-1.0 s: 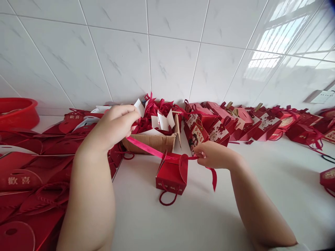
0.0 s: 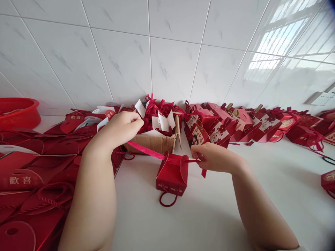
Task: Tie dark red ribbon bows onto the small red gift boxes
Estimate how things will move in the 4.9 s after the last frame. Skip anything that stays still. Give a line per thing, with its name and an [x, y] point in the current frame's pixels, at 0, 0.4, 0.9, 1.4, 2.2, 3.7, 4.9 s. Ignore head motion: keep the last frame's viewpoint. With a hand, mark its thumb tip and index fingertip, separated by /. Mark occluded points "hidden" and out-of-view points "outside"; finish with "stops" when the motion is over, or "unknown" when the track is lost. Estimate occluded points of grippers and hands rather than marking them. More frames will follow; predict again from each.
dark red satin ribbon: [166, 158] [168, 159] [169, 160] [170, 160] [173, 159] [173, 153] [172, 155]
left hand: [139, 126]/[132, 129] [140, 125]/[133, 129] [141, 128]/[135, 130] [144, 123]/[139, 130] [152, 115]/[150, 98] [165, 114]/[164, 96] [163, 109]/[162, 98]
right hand: [205, 163]/[201, 161] [188, 172]/[201, 173] [202, 167]/[203, 162] [198, 166]/[204, 162] [211, 144]/[205, 136] [208, 106]/[204, 116] [209, 105]/[210, 124]

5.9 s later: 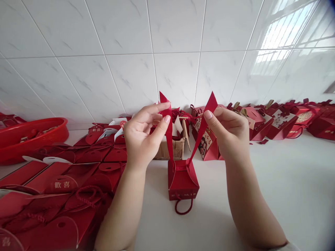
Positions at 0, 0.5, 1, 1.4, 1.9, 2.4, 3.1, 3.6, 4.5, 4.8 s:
dark red satin ribbon: [181, 157] [181, 140] [183, 140] [184, 141] [185, 139] [183, 145] [184, 138] [183, 134] [182, 135] [180, 134]
left hand: [171, 119]/[170, 105] [189, 131]/[184, 127] [192, 132]/[181, 123] [193, 134]/[183, 131] [191, 142]/[194, 143] [184, 140]/[177, 150] [184, 139]/[191, 141] [180, 130]/[180, 125] [181, 135]/[183, 128] [179, 132]/[179, 132]
right hand: [206, 113]/[210, 128] [191, 126]/[190, 126] [193, 129]/[189, 132] [191, 130]/[189, 134] [191, 127]/[190, 136] [189, 147]/[187, 151] [191, 135]/[189, 139] [193, 129]/[191, 131] [189, 132]/[185, 133] [189, 132]/[184, 133]

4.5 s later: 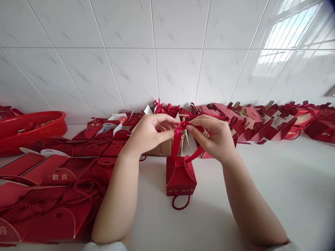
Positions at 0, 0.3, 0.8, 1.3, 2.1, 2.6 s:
dark red satin ribbon: [181, 131] [180, 129] [181, 130] [182, 132] [179, 164] [178, 167]
left hand: [180, 130]/[182, 124] [179, 128]/[178, 128] [159, 125]/[160, 129] [166, 113]/[162, 120] [146, 159]/[144, 164] [145, 173]/[145, 172]
right hand: [189, 127]/[185, 129] [188, 127]/[184, 129] [197, 121]/[196, 126] [196, 122]/[198, 130] [227, 160]/[233, 165] [227, 165]/[233, 168]

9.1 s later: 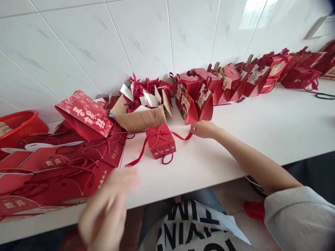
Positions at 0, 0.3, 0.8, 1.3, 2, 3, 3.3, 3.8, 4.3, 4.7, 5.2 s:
dark red satin ribbon: [159, 135] [160, 135] [161, 132] [160, 133] [161, 132] [162, 124] [163, 125] [162, 129] [158, 131] [153, 130] [158, 121]
right hand: [190, 131]/[193, 133] [165, 132]/[180, 134] [163, 129]/[177, 132] [168, 132]/[180, 132] [169, 117]/[170, 123] [162, 123]/[162, 123] [160, 125]/[161, 127] [159, 125]/[161, 130] [160, 128]/[161, 132] [160, 131]/[159, 134] [157, 131]/[163, 136]

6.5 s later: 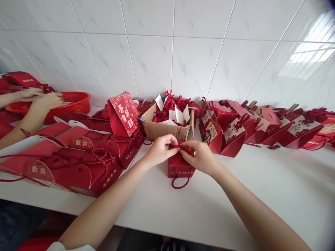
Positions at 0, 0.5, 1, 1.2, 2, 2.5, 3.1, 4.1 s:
small red gift box with cord handle: [181, 163] [181, 163] [180, 164] [179, 166] [173, 174] stops
dark red satin ribbon: [180, 148] [181, 148] [180, 148] [179, 149] [181, 162] [182, 162] [181, 162] [181, 165]
left hand: [180, 148]/[177, 148] [179, 147]/[179, 148] [177, 148]/[174, 148] [179, 154]/[176, 155] [174, 158]/[171, 158] [174, 159]/[173, 157] [175, 159]/[173, 158] [172, 156]/[172, 154]
right hand: [183, 151]/[178, 148] [181, 151]/[180, 152] [178, 149]/[182, 160] [178, 151]/[182, 162] [189, 159]/[183, 161] [208, 166]/[194, 163] [182, 156]/[178, 149] [187, 163]/[176, 173]

